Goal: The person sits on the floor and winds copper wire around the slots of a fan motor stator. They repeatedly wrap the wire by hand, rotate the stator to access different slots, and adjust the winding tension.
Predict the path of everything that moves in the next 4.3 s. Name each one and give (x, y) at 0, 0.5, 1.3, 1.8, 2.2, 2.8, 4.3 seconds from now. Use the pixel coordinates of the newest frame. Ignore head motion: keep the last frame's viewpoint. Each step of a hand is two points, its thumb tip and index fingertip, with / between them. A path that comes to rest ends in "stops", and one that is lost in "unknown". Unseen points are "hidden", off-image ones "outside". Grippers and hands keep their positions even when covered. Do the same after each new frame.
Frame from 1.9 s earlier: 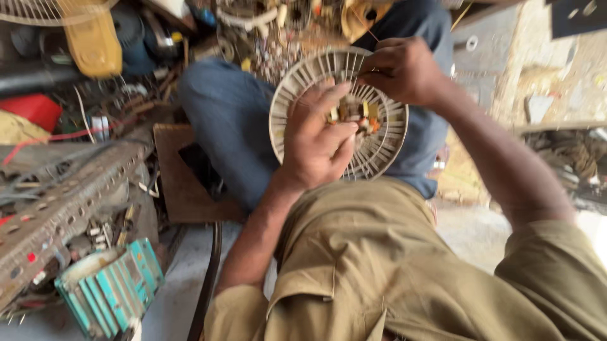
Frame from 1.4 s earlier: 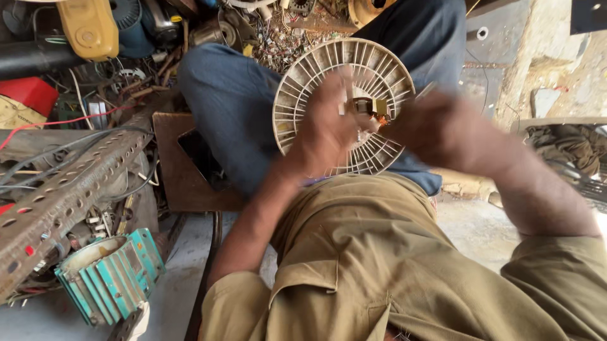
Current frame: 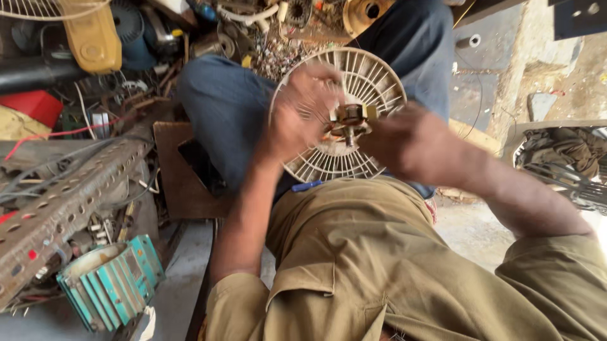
fan motor stator with copper coils and shaft: (349, 119) (351, 123) (349, 132) (350, 135) (319, 135) (340, 125) (341, 130)
thin copper winding wire: hidden (374, 59) hidden hidden hidden (391, 50) (405, 201)
left hand: (337, 109)/(343, 106) (343, 142)/(353, 129) (330, 132)/(335, 124) (338, 142)/(337, 132) (327, 122)/(330, 118) (339, 146)/(340, 135) (403, 205)/(386, 193)
right hand: (364, 147)/(367, 145) (384, 140)/(386, 139) (369, 167)/(372, 164) (352, 107)/(353, 102) (335, 149)/(339, 147) (376, 118)/(381, 110) (409, 211)/(417, 192)

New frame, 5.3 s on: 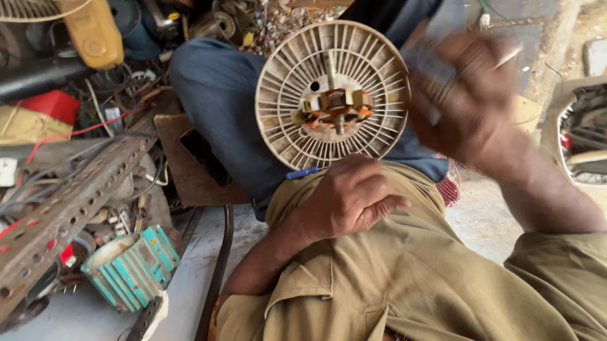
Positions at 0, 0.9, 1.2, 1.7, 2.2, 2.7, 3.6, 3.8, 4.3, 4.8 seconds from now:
fan motor stator with copper coils and shaft: (337, 106) (340, 101) (341, 95) (340, 95) (338, 96) (336, 96) (342, 97) stops
thin copper winding wire: hidden hidden hidden (325, 119) (325, 113) (324, 107) (371, 104) (381, 104) (383, 104) (380, 113)
left hand: (411, 208)/(377, 201) (263, 87)/(279, 95) (304, 148)/(297, 151) (363, 173)/(347, 172) (310, 92)/(295, 74) (326, 113)/(321, 110) (346, 126)/(349, 124) (347, 114)/(351, 101) (356, 118)/(358, 105) (359, 117)/(359, 111)
right hand: (407, 95)/(405, 72) (346, 133)/(340, 72) (340, 127)/(332, 74) (354, 120)/(343, 79) (351, 123)/(336, 53) (360, 89)/(339, 64) (379, 144)/(380, 144) (404, 108)/(402, 109) (386, 144)/(381, 99) (411, 171)/(393, 102)

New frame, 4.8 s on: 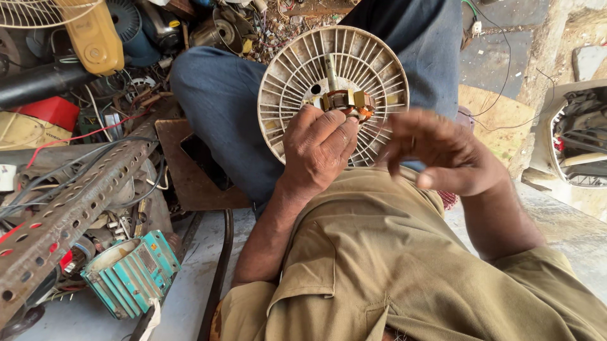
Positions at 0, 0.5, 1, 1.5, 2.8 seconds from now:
thin copper winding wire: (377, 121) (370, 116) (365, 125) hidden hidden
right hand: (409, 178)/(389, 111) (379, 128)/(379, 111) (376, 190)/(362, 125) (379, 171)/(372, 113) (376, 181)/(355, 140)

